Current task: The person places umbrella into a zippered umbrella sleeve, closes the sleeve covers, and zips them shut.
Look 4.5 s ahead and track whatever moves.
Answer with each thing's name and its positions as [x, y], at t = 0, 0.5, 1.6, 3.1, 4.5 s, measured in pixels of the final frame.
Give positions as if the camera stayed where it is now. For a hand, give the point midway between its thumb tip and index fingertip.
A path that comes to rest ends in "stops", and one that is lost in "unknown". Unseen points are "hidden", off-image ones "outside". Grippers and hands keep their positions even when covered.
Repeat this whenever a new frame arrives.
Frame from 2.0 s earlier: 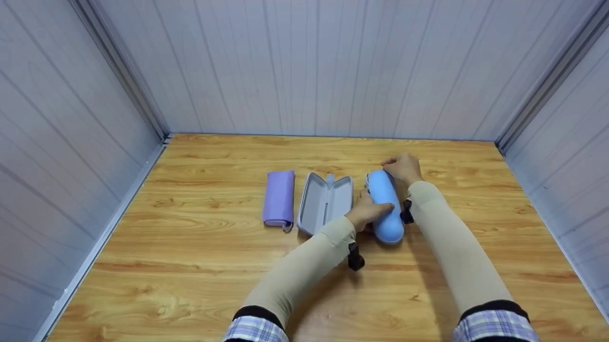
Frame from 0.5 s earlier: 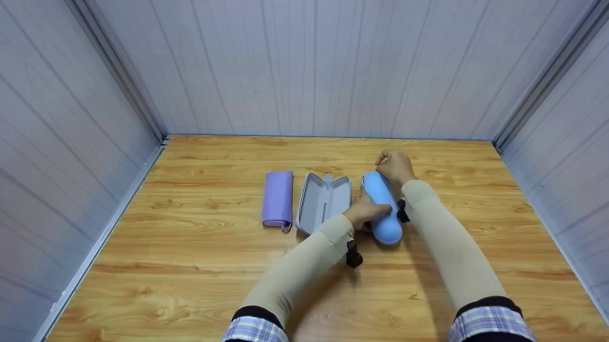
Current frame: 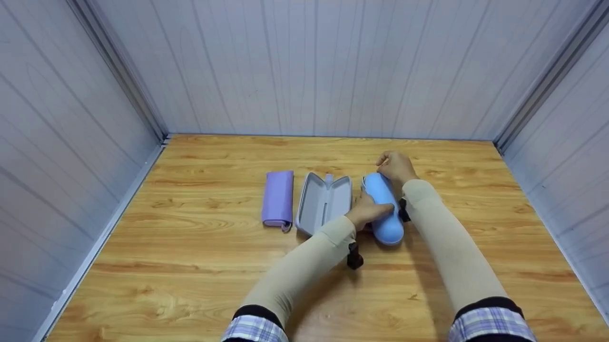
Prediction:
left hand: [378, 196] [380, 198] [380, 200] [376, 199] [378, 166]
right hand: [376, 166] [387, 167] [378, 166] [387, 186] [388, 194]

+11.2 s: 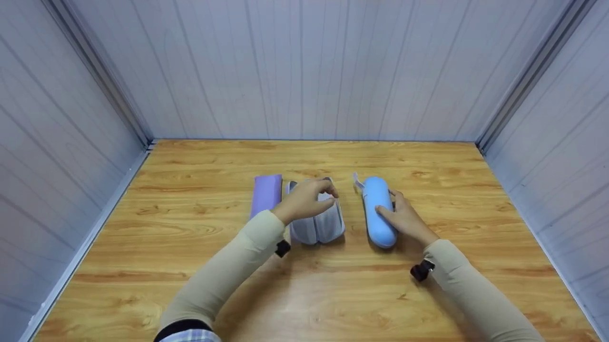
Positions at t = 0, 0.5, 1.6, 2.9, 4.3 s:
left hand: [333, 196] [297, 195] [288, 205] [287, 206] [263, 188]
right hand: [381, 195] [385, 191] [387, 186] [330, 194] [326, 197]

